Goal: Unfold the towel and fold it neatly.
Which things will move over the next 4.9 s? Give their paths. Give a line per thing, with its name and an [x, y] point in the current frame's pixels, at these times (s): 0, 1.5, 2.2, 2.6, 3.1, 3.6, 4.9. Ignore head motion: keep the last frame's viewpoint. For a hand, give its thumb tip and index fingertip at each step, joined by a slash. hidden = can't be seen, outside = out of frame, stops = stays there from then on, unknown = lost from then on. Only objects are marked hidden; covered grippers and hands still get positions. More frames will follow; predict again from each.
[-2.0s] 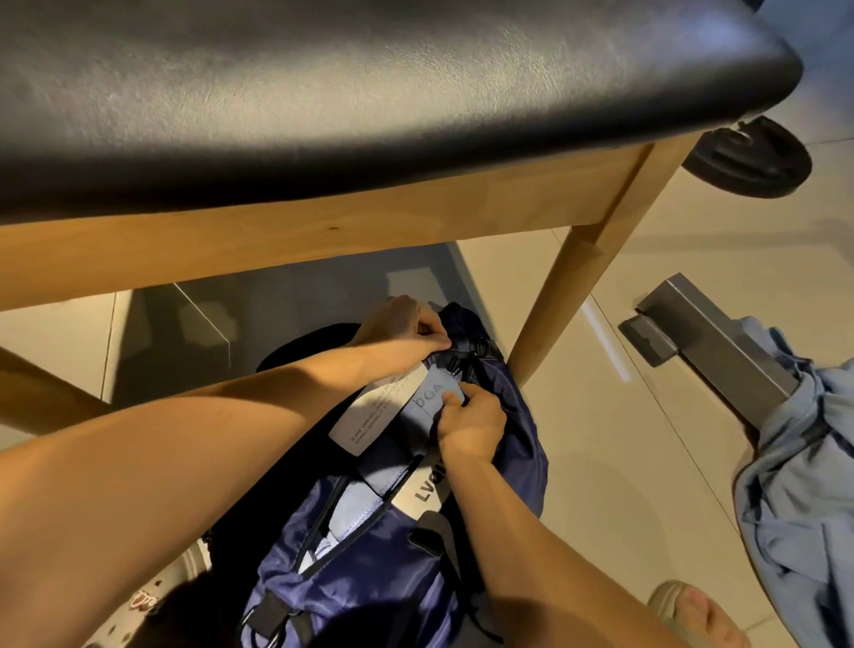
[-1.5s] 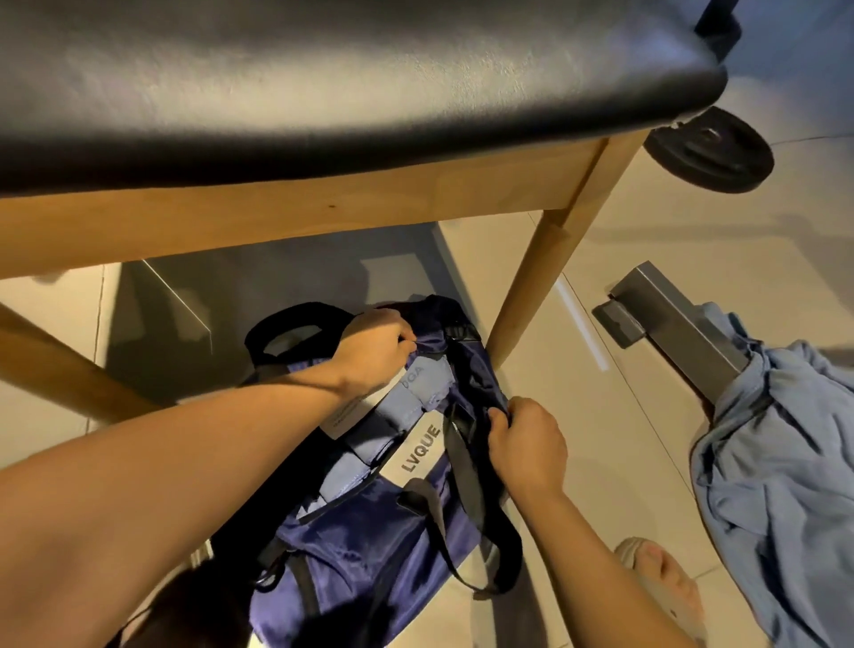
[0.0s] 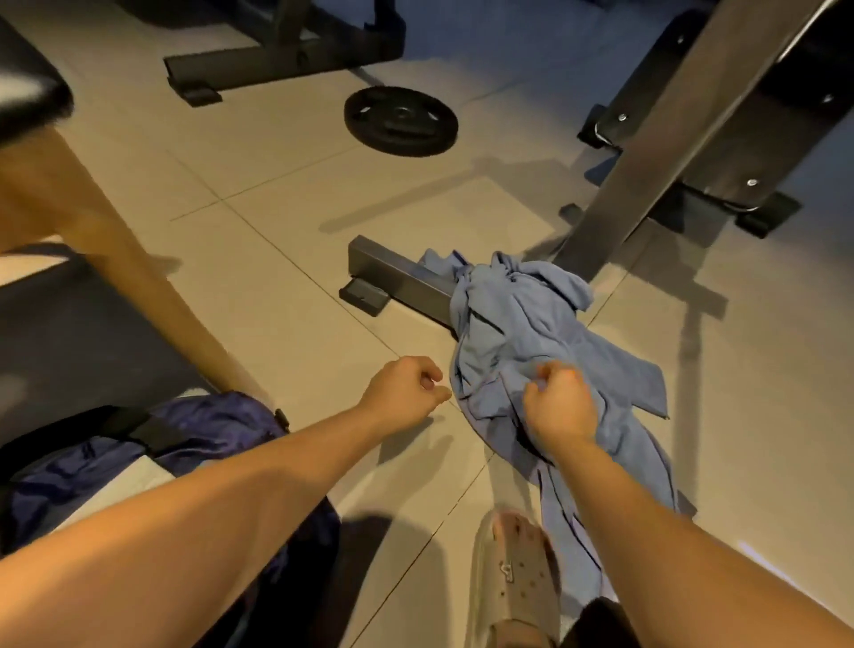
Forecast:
blue-grey towel: [547, 387] outside outside outside outside outside outside
left hand: [449, 391]/[439, 384] outside unknown
right hand: [542, 386]/[535, 392] outside unknown

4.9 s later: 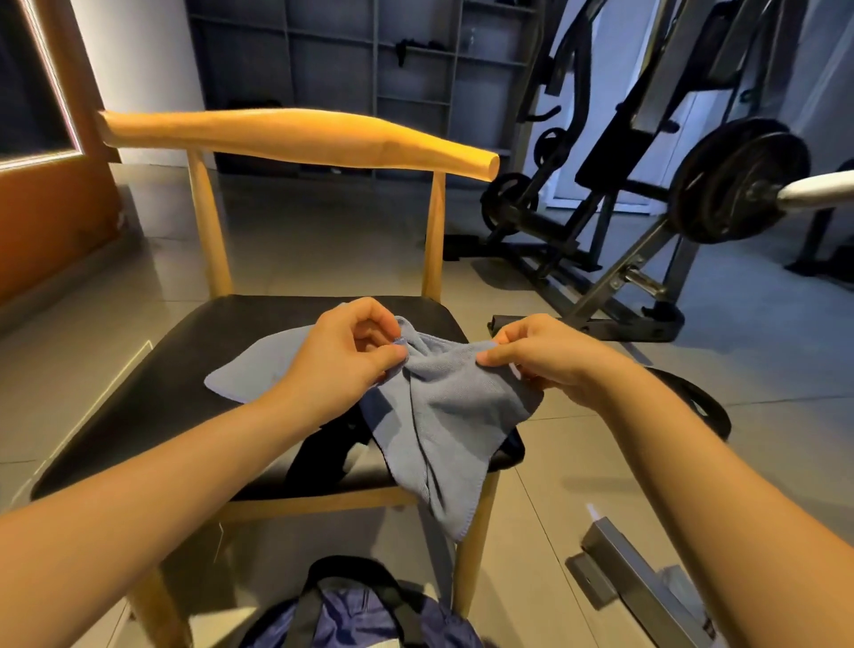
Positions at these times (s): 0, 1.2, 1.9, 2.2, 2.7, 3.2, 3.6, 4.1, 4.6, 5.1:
blue-grey towel: [430, 401] [394, 401] [394, 400] [392, 401] [399, 406] [415, 379] [423, 357] [439, 358] [401, 346] [381, 398]
left hand: [402, 351]/[396, 341] [381, 311]/[384, 298] [383, 305]/[397, 302] [387, 309]/[397, 303] [386, 313]/[387, 280] [360, 353]/[363, 358] [470, 385]/[471, 369] [434, 397]/[418, 398] [345, 337]/[352, 333] [339, 400]/[333, 407]
right hand: [475, 361]/[490, 364] [411, 329]/[407, 302] [405, 309]/[408, 322] [395, 313]/[404, 318] [394, 308]/[406, 311] [476, 251]/[467, 254] [495, 279]/[483, 278] [517, 274]/[507, 276] [497, 261]/[493, 263] [453, 289]/[442, 297]

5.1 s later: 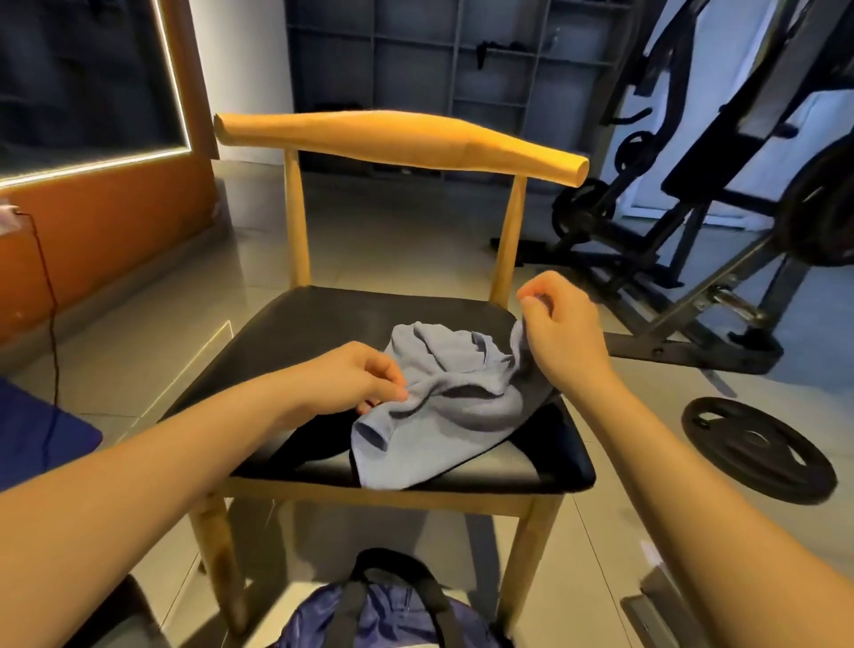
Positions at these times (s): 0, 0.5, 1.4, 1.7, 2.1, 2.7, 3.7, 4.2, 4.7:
blue-grey towel: [447, 401] [392, 396] [389, 399] [411, 414] [415, 403] [427, 401] [423, 404] [422, 407] [424, 412]
left hand: [406, 398]/[399, 405] [400, 373]/[410, 383] [398, 353]/[408, 359] [393, 333]/[404, 325] [390, 338]/[417, 308] [411, 321]/[409, 314] [404, 309]/[412, 312] [405, 316]/[411, 319] [410, 331]/[424, 327]
right hand: [530, 297]/[518, 305] [386, 413]/[395, 374] [394, 381]/[405, 390] [396, 392]/[422, 401] [401, 336]/[420, 340] [414, 315]/[427, 323] [416, 320]/[429, 321] [416, 327]/[419, 325] [410, 327]/[427, 326]

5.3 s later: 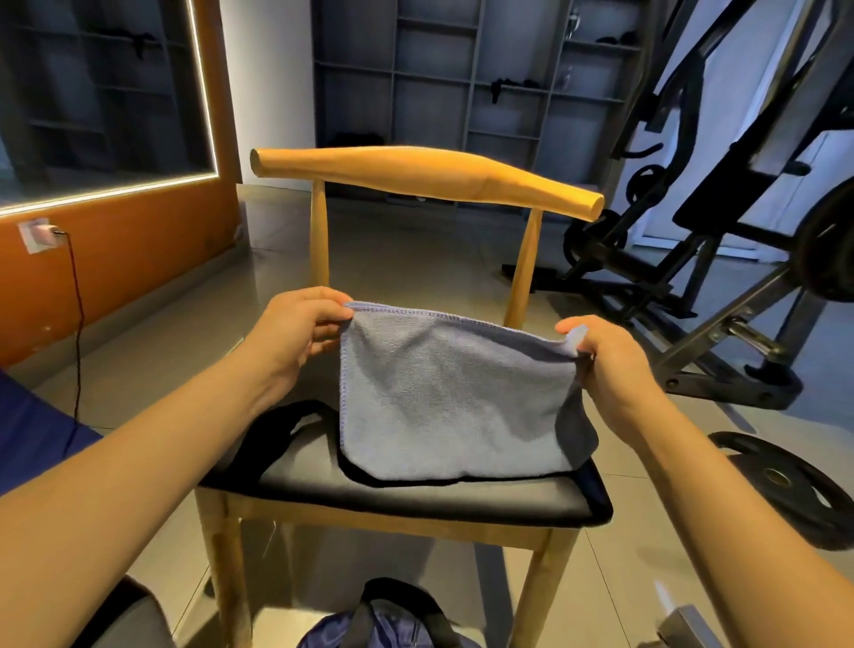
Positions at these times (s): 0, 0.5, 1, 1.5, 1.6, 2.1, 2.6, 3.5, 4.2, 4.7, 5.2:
blue-grey towel: [460, 398] [442, 389] [432, 400] [430, 348] [418, 318] [401, 358] [415, 343] [407, 413] [399, 377] [421, 363] [412, 373]
left hand: [348, 316]/[356, 310] [329, 302]/[333, 294] [313, 318]/[319, 311] [283, 250]/[289, 238] [261, 200]/[267, 186] [196, 89]/[208, 77] [215, 161]/[205, 150] [334, 312]/[337, 312] [507, 459]/[468, 444] [464, 408]/[465, 409] [508, 425]/[490, 434]
right hand: [564, 350]/[563, 350] [572, 352]/[556, 347] [546, 373]/[535, 363] [596, 284]/[585, 285] [608, 222]/[596, 222] [668, 114]/[660, 104] [691, 166]/[679, 156] [499, 332]/[497, 329] [523, 409]/[517, 418] [496, 418]/[479, 422] [542, 437]/[527, 426]

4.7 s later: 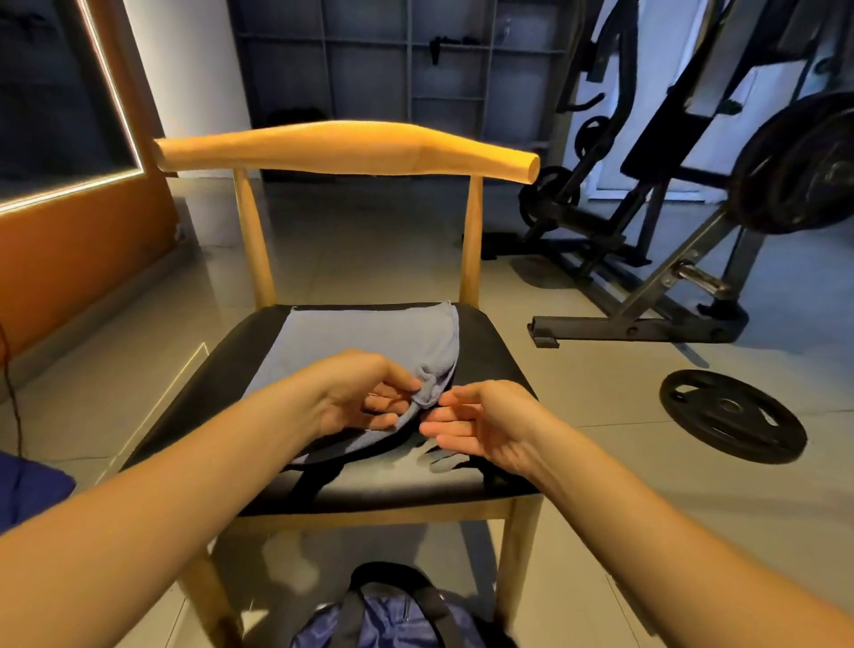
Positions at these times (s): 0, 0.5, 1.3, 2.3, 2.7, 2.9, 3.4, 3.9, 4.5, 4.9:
blue-grey towel: [367, 354] [359, 366] [361, 390] [369, 397] [369, 397] [369, 397] [370, 397] [376, 393] [376, 393] [373, 404]
left hand: [416, 393]/[418, 394] [461, 406]/[444, 417] [267, 438]/[250, 449] [277, 392]/[256, 417] [251, 389]/[232, 388] [273, 375]/[261, 387] [269, 343]/[267, 349] [294, 323]/[289, 346] [324, 358]/[312, 345] [300, 484]/[299, 421]
right hand: [451, 399]/[434, 405] [497, 411]/[482, 402] [489, 417]/[485, 436] [511, 449]/[511, 447] [512, 451]/[510, 448] [512, 453]/[510, 450] [510, 453]/[509, 452] [513, 455]/[511, 452] [516, 449]/[510, 448] [524, 454]/[509, 447]

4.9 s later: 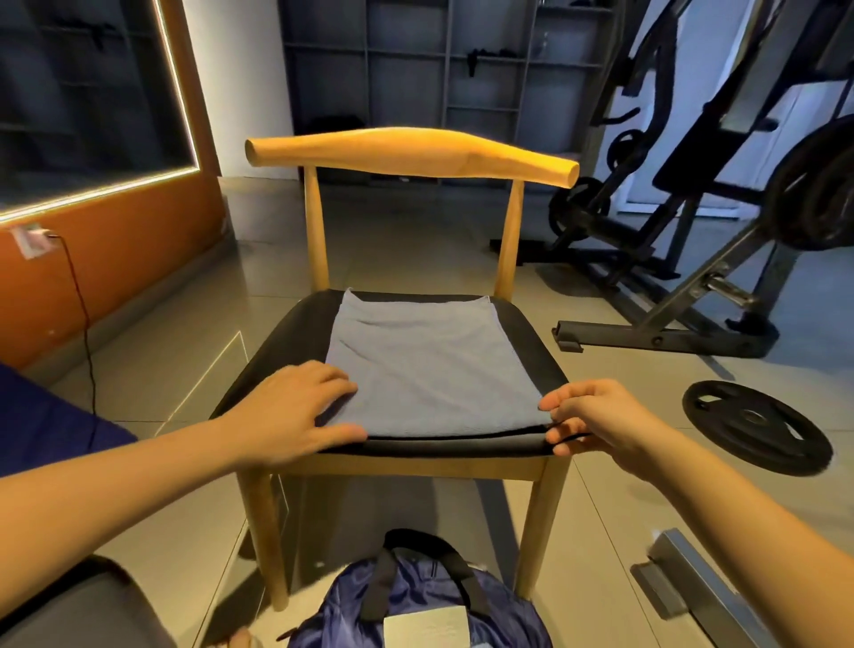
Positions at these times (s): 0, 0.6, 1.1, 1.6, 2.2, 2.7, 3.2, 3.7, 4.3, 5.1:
blue-grey towel: [427, 367] [419, 347] [438, 232] [426, 316] [428, 354] [429, 370] [428, 369] [411, 359] [452, 355] [452, 347]
left hand: [367, 425]/[361, 380] [300, 277]/[309, 294] [316, 75]/[320, 90] [312, 280]/[306, 307] [337, 290]/[332, 313] [353, 323]/[344, 335] [360, 339]/[334, 335] [340, 317]/[334, 319] [437, 292]/[431, 287] [422, 373]/[421, 381]
right hand: [556, 419]/[543, 413] [551, 330]/[544, 334] [575, 81]/[564, 80] [556, 295]/[550, 310] [528, 305]/[522, 314] [512, 331]/[512, 338] [496, 337]/[505, 338] [490, 333]/[491, 327] [508, 375]/[509, 377] [523, 385]/[510, 372]

